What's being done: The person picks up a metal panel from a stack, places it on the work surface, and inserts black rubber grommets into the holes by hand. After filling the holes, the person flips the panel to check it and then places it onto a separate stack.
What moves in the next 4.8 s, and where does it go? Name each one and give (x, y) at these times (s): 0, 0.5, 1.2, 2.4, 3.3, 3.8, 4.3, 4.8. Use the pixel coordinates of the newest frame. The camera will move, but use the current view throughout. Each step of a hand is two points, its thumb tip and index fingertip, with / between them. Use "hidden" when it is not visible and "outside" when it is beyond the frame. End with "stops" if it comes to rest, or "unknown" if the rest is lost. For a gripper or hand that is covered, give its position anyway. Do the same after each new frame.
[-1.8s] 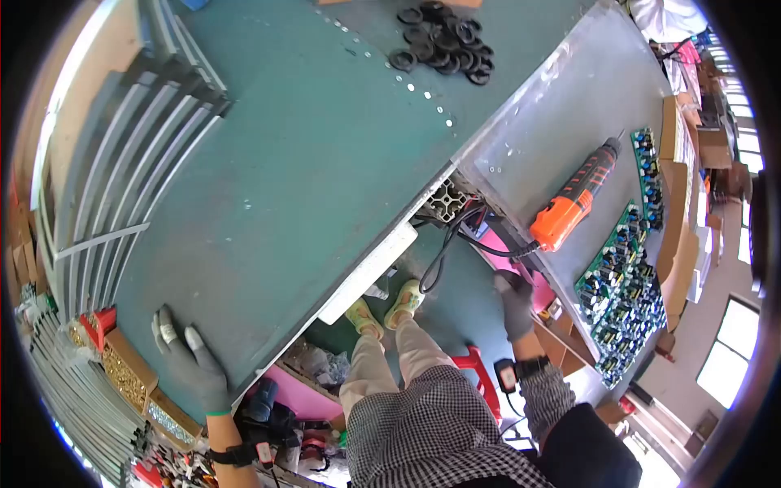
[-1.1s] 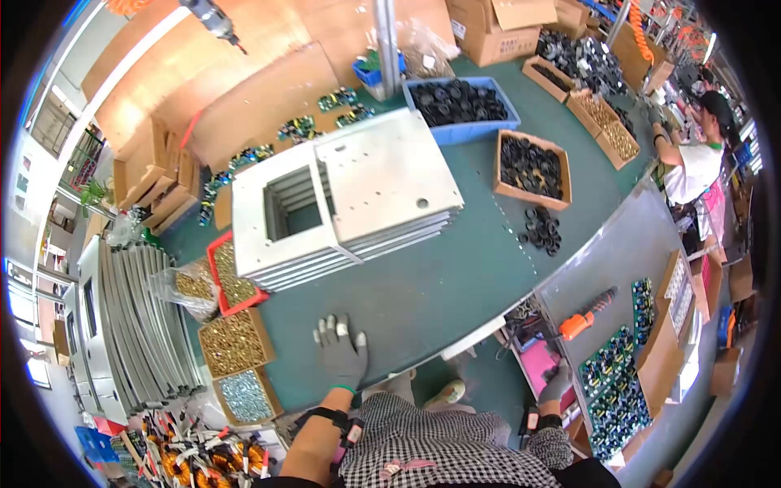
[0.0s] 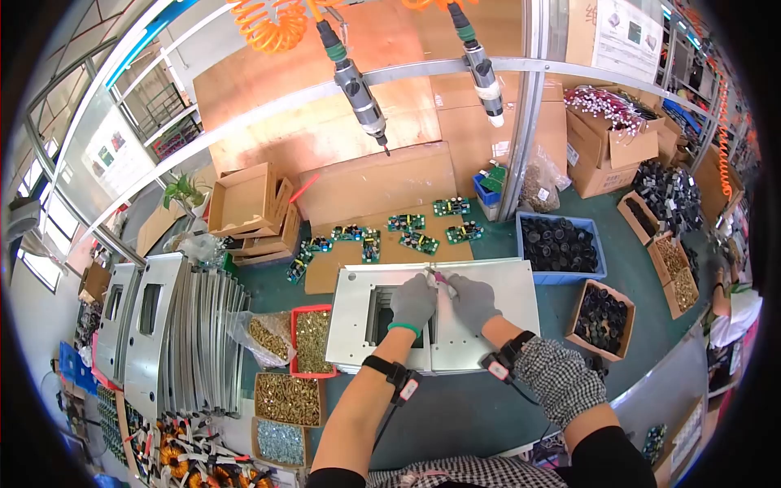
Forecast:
pink utility knife: (444, 284) (431, 285) (441, 386) (441, 392) hidden hidden outside outside
white packing strap: (432, 320) (417, 403) (400, 397) (295, 410) hidden hidden hidden hidden
left hand: (431, 280)/(422, 287) (386, 436)/(389, 436) (384, 419)/(396, 416) unknown
right hand: (451, 288)/(444, 273) (444, 295)/(436, 281) (435, 390)/(441, 392) (439, 386)/(434, 385) unknown

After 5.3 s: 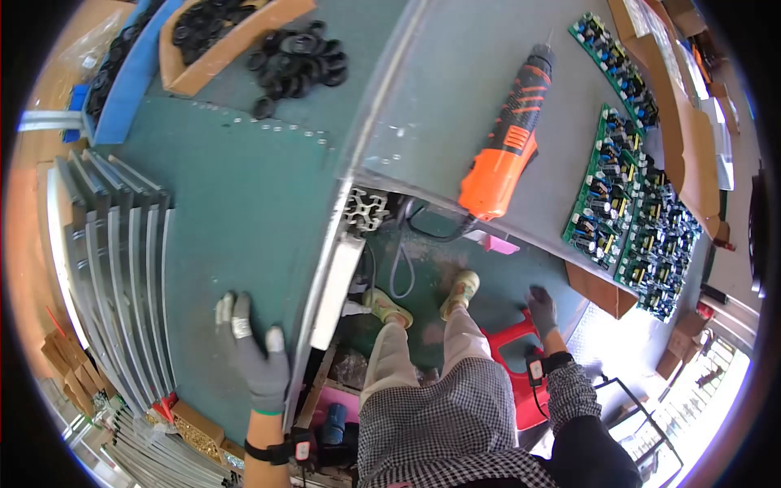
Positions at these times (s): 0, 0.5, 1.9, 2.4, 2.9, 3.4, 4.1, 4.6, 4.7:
metal panel with square cutout: (81, 288) (81, 288) (81, 288) (81, 288) (80, 274) (78, 273) (48, 288) (175, 383) (235, 387)
handful of black rubber grommets: hidden hidden hidden hidden (190, 32) (193, 45) (164, 133) (174, 137) (174, 137)
left hand: (276, 326)/(241, 297) (272, 328)/(229, 301) (191, 383)/(164, 373) (118, 395)/(98, 389) (121, 380)/(98, 376) (119, 380)/(98, 376) (82, 408)/(73, 416) (163, 481)/(159, 470) (185, 439)/(187, 430)
right hand: (527, 297)/(531, 289) (516, 374)/(522, 370) (436, 239)/(437, 230) (275, 305)/(254, 261) (185, 38)/(190, 10) (192, 57)/(182, 36) (176, 149)/(160, 139) (94, 165)/(102, 158) (114, 199)/(123, 187)

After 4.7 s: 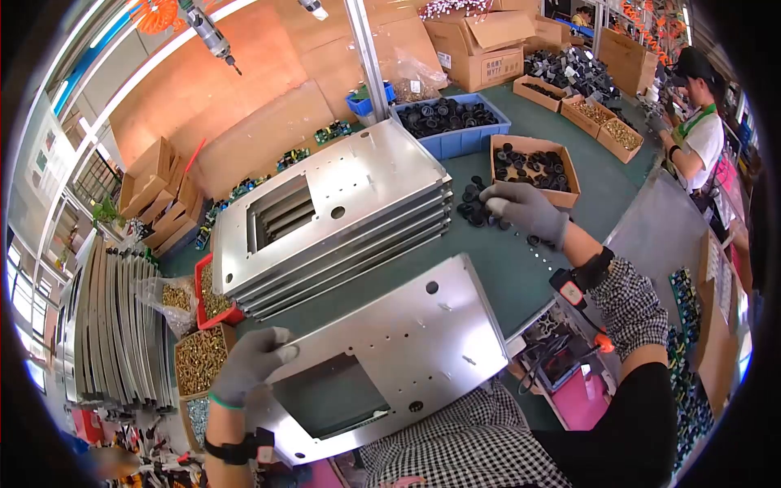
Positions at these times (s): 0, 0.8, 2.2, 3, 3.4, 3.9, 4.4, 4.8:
metal panel with square cutout: (378, 364) (392, 378) (409, 359) (408, 356) (408, 356) (413, 356) (399, 359) (398, 360)
black rubber grommet: hidden hidden hidden hidden hidden hidden (459, 239) (451, 271)
left hand: (293, 350)/(294, 348) (275, 407)/(250, 388) (289, 357)/(300, 353) (290, 357)/(299, 353) (290, 357)/(299, 357) (288, 358)/(299, 365) (276, 367)/(289, 363) (277, 366)/(289, 359)
right hand: (494, 203)/(485, 201) (481, 287)/(475, 278) (466, 393)/(453, 384) (466, 389)/(458, 381) (470, 372)/(462, 359) (477, 236)/(478, 229) (466, 235)/(465, 232) (462, 274)/(454, 267)

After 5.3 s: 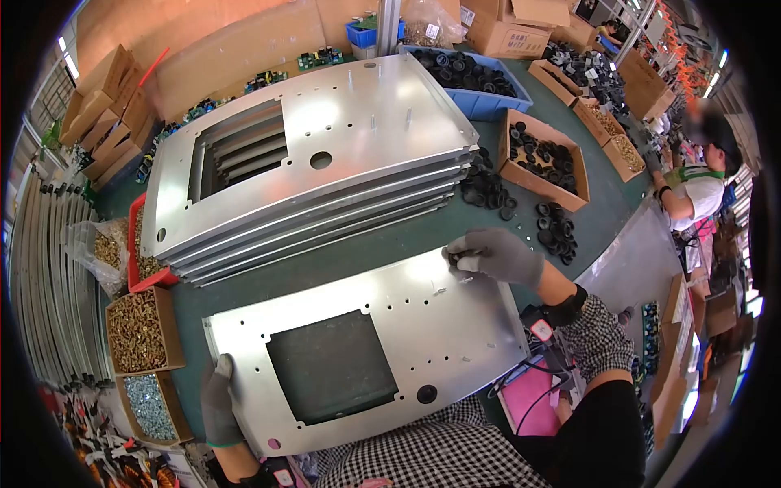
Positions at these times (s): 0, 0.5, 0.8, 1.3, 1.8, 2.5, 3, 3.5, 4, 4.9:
metal panel with square cutout: (369, 354) (370, 348) (374, 353) (375, 363) (304, 411) (271, 410) (294, 401) (297, 412) (97, 410) hidden
left hand: (222, 356)/(236, 343) (224, 355)/(237, 343) (225, 355)/(237, 344) (224, 361)/(236, 344) (219, 377)/(229, 342) (228, 363)/(238, 335) (236, 355)/(237, 331) (225, 354)/(225, 337) unknown
right hand: (463, 266)/(450, 253) (460, 266)/(454, 256) (462, 260)/(458, 241) (459, 248)/(461, 234) (456, 219)/(450, 210) (276, 433)/(268, 423) (274, 421)/(271, 400) (258, 461)/(255, 452) (32, 262)/(33, 248) unknown

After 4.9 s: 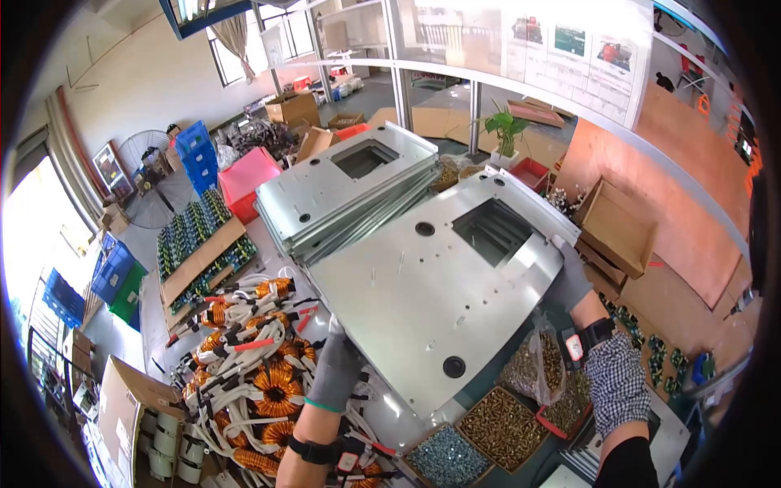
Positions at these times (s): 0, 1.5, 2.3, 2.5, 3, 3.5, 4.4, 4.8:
batch of metal panels: (439, 287) (327, 133) (310, 137) (312, 142) (317, 150) (312, 156) (345, 148) (345, 148)
left hand: (338, 316)/(358, 311) (259, 163)/(268, 154) (304, 202)/(294, 187) (306, 218)/(298, 202) (257, 203)/(262, 210) (260, 209)/(247, 222) (514, 393)/(514, 370) outside/(527, 482)
right hand: (556, 236)/(539, 233) (398, 132)/(416, 126) (328, 121)/(343, 115) (343, 125)/(346, 119) (356, 130)/(352, 125) (350, 113)/(363, 111) (624, 478)/(629, 465) unknown

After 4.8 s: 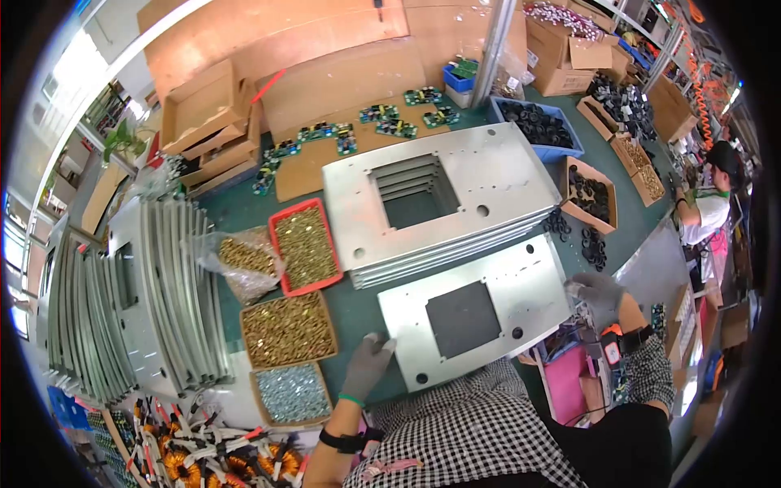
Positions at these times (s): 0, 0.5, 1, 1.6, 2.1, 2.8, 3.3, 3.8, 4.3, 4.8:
metal panel with square cutout: (478, 314) (484, 317) (505, 365) (570, 353) (562, 399) (572, 388) (531, 351) (485, 329) outside (134, 323)
left hand: (388, 345)/(376, 338) (400, 337)/(388, 339) (400, 335)/(393, 329) (408, 371)/(399, 359) (434, 461)/(369, 468) (391, 403)/(391, 364) (400, 353)/(405, 338) (394, 345)/(395, 340) outside/(222, 452) (125, 386)/(126, 380)
right hand: (569, 288)/(568, 287) (556, 274)/(562, 275) (531, 303)/(531, 294) (563, 271)/(563, 249) (605, 333)/(585, 312) (617, 305)/(599, 281) (593, 257)/(583, 254) (542, 272)/(538, 267) (552, 258)/(545, 254) (517, 274)/(512, 273)

